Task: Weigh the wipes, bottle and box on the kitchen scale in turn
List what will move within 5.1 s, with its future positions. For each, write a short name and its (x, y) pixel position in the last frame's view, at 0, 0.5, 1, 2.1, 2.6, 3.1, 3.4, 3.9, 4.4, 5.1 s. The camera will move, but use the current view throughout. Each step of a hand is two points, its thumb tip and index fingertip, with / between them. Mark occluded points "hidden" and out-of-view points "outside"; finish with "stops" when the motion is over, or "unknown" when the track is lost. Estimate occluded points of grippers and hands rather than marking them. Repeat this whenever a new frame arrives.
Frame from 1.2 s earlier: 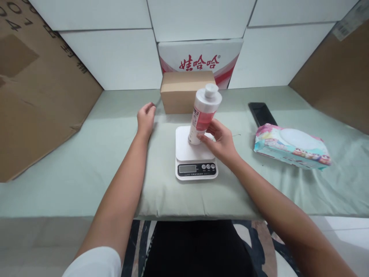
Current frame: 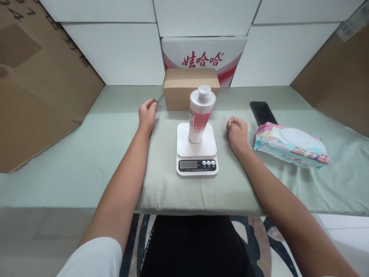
white bottle with pink label: (200, 116) (200, 116) (201, 116) (253, 100) stops
colorful pack of wet wipes: (291, 145) (291, 145) (291, 145) (291, 145) (291, 145) (288, 146) (244, 130) (198, 131) stops
left hand: (156, 104)/(156, 99) (156, 104)/(157, 99) (156, 104)/(157, 99) (156, 104)/(156, 99) (205, 111)/(206, 93) (259, 152)/(272, 120) (217, 149)/(219, 108) (182, 149)/(175, 117) (182, 148)/(176, 116) (172, 148)/(168, 111)
right hand: (229, 129)/(229, 128) (229, 127)/(229, 128) (194, 135)/(198, 117) (237, 112)/(260, 100) (310, 140)/(342, 123) (287, 157)/(305, 135) (251, 150)/(266, 112) (207, 146)/(216, 116) (211, 145)/(216, 115) (251, 123)/(240, 111)

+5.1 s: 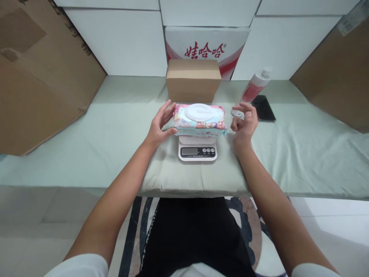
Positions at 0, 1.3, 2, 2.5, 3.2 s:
colorful pack of wet wipes: (199, 119) (199, 119) (199, 120) (200, 120) (286, 140)
left hand: (176, 134)/(171, 100) (167, 131)/(170, 100) (179, 136)/(176, 103) (183, 136)/(177, 102) (263, 140)/(276, 114)
right hand: (249, 112)/(240, 102) (243, 117)/(234, 104) (222, 124)/(223, 105) (213, 130)/(219, 104) (292, 153)/(313, 134)

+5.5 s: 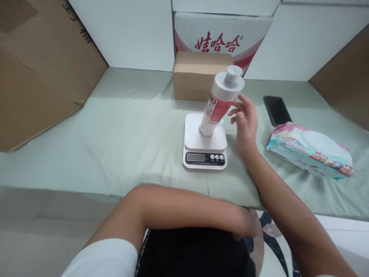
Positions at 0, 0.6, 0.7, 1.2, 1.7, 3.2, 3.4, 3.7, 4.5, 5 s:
white bottle with pink label: (220, 102) (220, 102) (220, 102) (220, 102) (276, 89) (286, 88) stops
small brown cardboard box: (199, 75) (199, 75) (199, 75) (199, 75) (199, 75) (203, 76) (208, 69) (227, 95) (219, 113) (219, 114)
right hand: (232, 115)/(231, 102) (251, 106)/(250, 115) (248, 107)/(246, 114) (205, 129)/(209, 114) (248, 102)/(261, 99) (219, 93)/(223, 78) (225, 92)/(236, 70) (243, 141)/(278, 106) (238, 147)/(260, 127) (265, 144)/(277, 124)

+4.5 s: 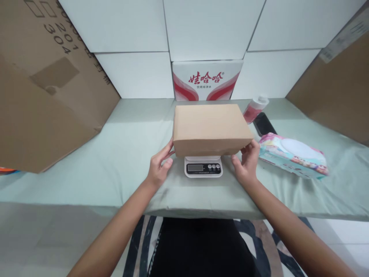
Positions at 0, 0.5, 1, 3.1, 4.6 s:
small brown cardboard box: (211, 130) (211, 131) (212, 131) (200, 103) (200, 103)
left hand: (170, 159)/(171, 141) (165, 156)/(165, 137) (169, 159)/(170, 141) (170, 111)/(173, 106) (168, 111)/(172, 107)
right hand: (229, 156)/(244, 139) (248, 152)/(255, 136) (239, 152)/(245, 135) (243, 121)/(272, 107) (250, 117)/(246, 116)

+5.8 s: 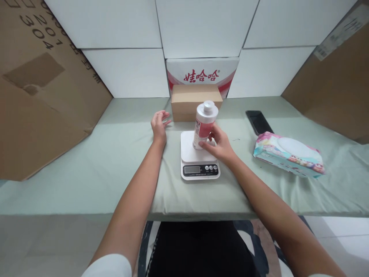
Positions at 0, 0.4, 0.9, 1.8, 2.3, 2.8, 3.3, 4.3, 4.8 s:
white bottle with pink label: (204, 126) (245, 107) (247, 112) stops
colorful pack of wet wipes: (288, 155) (288, 155) (288, 155) (295, 156) (288, 154) (204, 135) (198, 139) stops
left hand: (160, 112)/(165, 113) (161, 111)/(165, 113) (160, 112)/(165, 113) (288, 168)/(276, 130) (269, 166)/(268, 133) (194, 152)/(186, 119) (181, 150)/(174, 121) (163, 136)/(151, 141) (168, 133)/(162, 138)
right hand: (199, 140)/(200, 129) (228, 119)/(234, 116) (235, 120)/(241, 116) (295, 170)/(315, 148) (294, 166)/(314, 145) (220, 148)/(223, 117) (230, 140)/(227, 117) (234, 129)/(249, 141) (233, 131)/(236, 139)

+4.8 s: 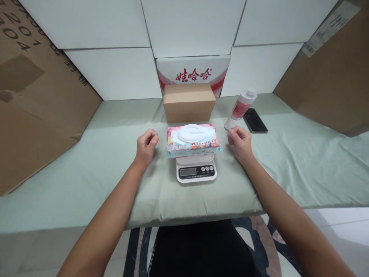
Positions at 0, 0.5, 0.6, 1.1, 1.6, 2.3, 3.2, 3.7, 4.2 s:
white bottle with pink label: (240, 109) (240, 109) (240, 109) (240, 109) (240, 109) (241, 109) (198, 126) (198, 126) (207, 119)
colorful pack of wet wipes: (193, 140) (193, 139) (193, 139) (211, 141) (284, 155) (280, 153) stops
left hand: (161, 136)/(155, 141) (178, 157)/(171, 125) (179, 157)/(172, 125) (195, 161)/(190, 123) (270, 167)/(270, 135) (249, 261)/(242, 256) (236, 256)/(229, 255) (236, 257)/(230, 254) (238, 256)/(232, 254)
right hand: (227, 131)/(231, 138) (211, 153)/(210, 124) (209, 154)/(210, 124) (231, 157)/(234, 126) (298, 164)/(301, 141) (230, 114)/(244, 106) (190, 148)/(192, 133) (208, 130)/(205, 120) (195, 133)/(201, 125)

